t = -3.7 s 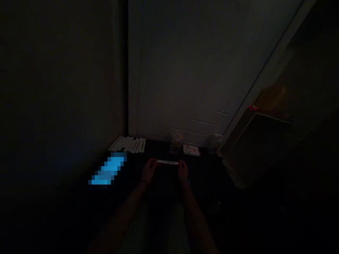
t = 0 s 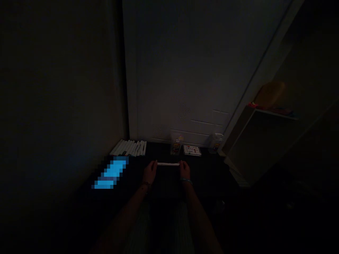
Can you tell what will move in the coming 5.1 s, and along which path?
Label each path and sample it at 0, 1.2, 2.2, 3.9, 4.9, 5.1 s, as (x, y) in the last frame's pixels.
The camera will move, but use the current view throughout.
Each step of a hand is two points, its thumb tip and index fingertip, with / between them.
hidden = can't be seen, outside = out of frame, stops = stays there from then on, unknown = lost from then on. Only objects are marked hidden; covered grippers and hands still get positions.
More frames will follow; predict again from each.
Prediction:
white marker pen: (168, 164) (169, 163) (168, 163) (171, 166) (177, 136) hidden
left hand: (158, 163)/(159, 166) (158, 163)/(160, 162) (158, 163)/(159, 162) (168, 172)/(168, 172) (165, 169)/(165, 172) (165, 170)/(165, 172)
right hand: (182, 162)/(178, 164) (182, 162)/(179, 163) (182, 162)/(178, 163) (183, 162)/(179, 163) (181, 127)/(181, 129) (178, 132)/(178, 133)

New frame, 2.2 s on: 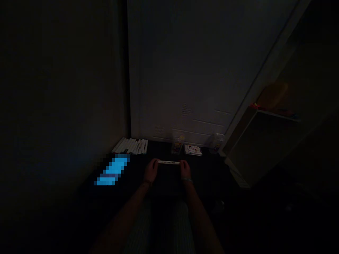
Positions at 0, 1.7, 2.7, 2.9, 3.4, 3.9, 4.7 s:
white marker pen: (169, 162) (171, 165) (178, 135) hidden hidden hidden hidden
white marker pen: (146, 146) (146, 146) (146, 146) (146, 146) (146, 146) (146, 146) (155, 153)
left hand: (159, 162)/(160, 161) (168, 171)/(168, 171) (165, 168)/(165, 171) (165, 168)/(165, 171) (152, 160)/(153, 161) (142, 162)/(147, 163) (145, 163)/(149, 162)
right hand: (182, 162)/(179, 162) (183, 162)/(180, 163) (182, 127)/(182, 128) (179, 131)/(179, 132) (168, 142)/(166, 141) (147, 157)/(146, 150) (160, 156)/(159, 154)

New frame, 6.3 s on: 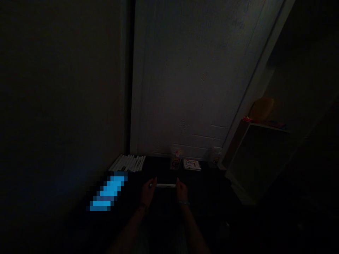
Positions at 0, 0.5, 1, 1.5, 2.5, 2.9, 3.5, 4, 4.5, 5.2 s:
right hand: (178, 179)/(176, 188) (177, 181)/(175, 180) stops

